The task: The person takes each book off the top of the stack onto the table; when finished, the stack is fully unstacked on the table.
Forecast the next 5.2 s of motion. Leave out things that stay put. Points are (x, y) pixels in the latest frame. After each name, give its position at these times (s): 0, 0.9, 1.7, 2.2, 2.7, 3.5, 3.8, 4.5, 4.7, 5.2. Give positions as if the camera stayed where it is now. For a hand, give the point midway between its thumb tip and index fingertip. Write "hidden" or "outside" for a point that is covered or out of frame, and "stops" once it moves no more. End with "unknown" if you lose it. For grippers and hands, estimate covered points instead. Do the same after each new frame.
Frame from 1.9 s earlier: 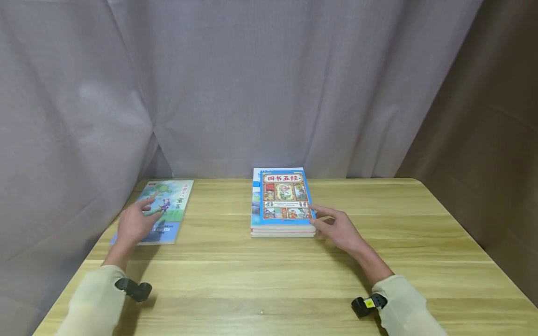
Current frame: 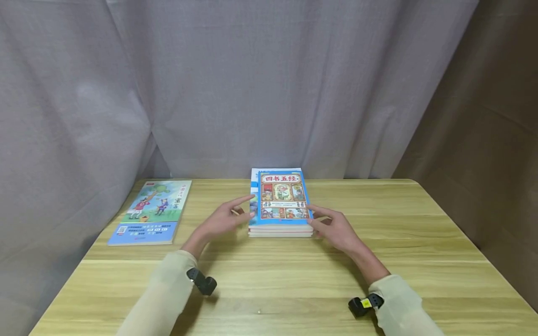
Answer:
small blue-bordered book: (282, 197) (283, 197) (278, 200) (271, 203) (268, 205) (266, 211) (265, 212) (251, 208) (247, 208) (229, 197)
left hand: (264, 204) (276, 202) (270, 205) (262, 208) (257, 210) (252, 215) (251, 215) (237, 213) (233, 212) (216, 202)

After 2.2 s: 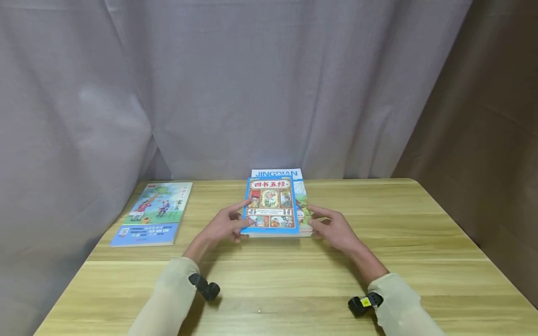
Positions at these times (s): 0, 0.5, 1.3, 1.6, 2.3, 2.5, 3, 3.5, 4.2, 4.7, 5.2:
small blue-bordered book: (271, 203) (268, 206) (266, 212) (265, 213) (251, 209) (247, 209) (229, 198) (216, 198) (218, 208) stops
left hand: (262, 209) (257, 211) (252, 216) (251, 216) (237, 214) (233, 213) (216, 203) (204, 201) (208, 208) stops

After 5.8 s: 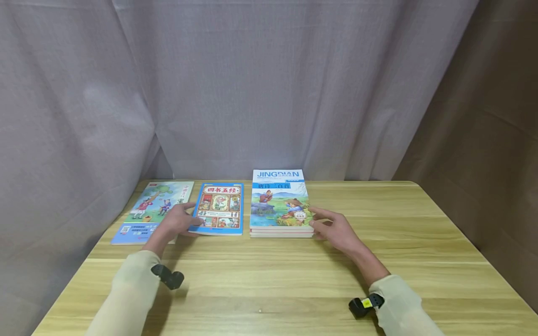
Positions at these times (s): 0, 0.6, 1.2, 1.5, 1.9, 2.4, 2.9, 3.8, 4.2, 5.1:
white and blue JINGDIAN book: (280, 199) (280, 199) (280, 199) (280, 199) (287, 202) (290, 204) (293, 203) (320, 196) (340, 191) (342, 205)
left hand: (208, 212) (211, 208) (244, 207) (252, 210) (265, 212) stops
right hand: (318, 214) (318, 212) (314, 210) (315, 211) (323, 213) (323, 211) (324, 211) (351, 200) (372, 194) (373, 207)

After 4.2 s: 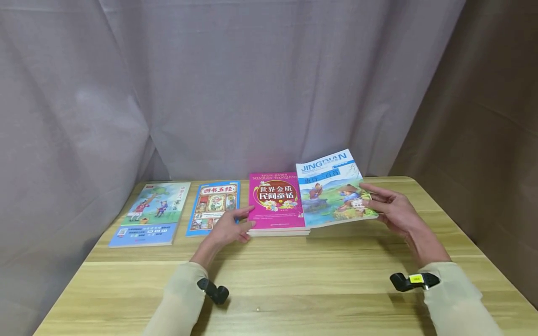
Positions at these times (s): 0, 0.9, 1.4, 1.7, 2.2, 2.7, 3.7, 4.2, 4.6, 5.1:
white and blue JINGDIAN book: (334, 189) (335, 202) (331, 202) (329, 204) (314, 202) stops
magenta fairy tale book: (276, 200) (276, 200) (276, 200) (276, 200) (276, 200) (276, 200) (276, 199) (279, 201) (285, 204) (285, 205)
right hand: (368, 191) (370, 204) (368, 207) (370, 208) (370, 194) (338, 192) (307, 210) (310, 210) (316, 213) (315, 210)

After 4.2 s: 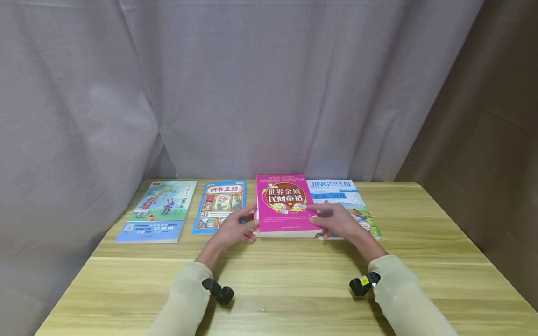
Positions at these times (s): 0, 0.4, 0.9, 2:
magenta fairy tale book: (286, 203) (291, 206) (292, 207) (317, 200)
right hand: (316, 213) (322, 216) (321, 214) (349, 203)

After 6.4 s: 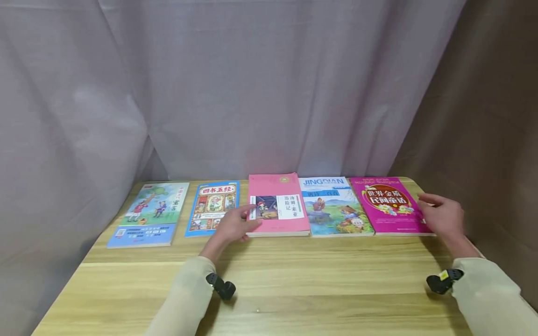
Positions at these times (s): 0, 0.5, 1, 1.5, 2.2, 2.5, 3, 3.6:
light pink book: (277, 203) (277, 204) (273, 205) (271, 206) (265, 213) (264, 215) (261, 223) (251, 226)
left hand: (268, 212) (266, 213) (264, 215) (263, 216) (253, 216) (250, 219) (245, 223) (232, 226)
right hand: (429, 197) (382, 195) (339, 206) (317, 216) (312, 218) stops

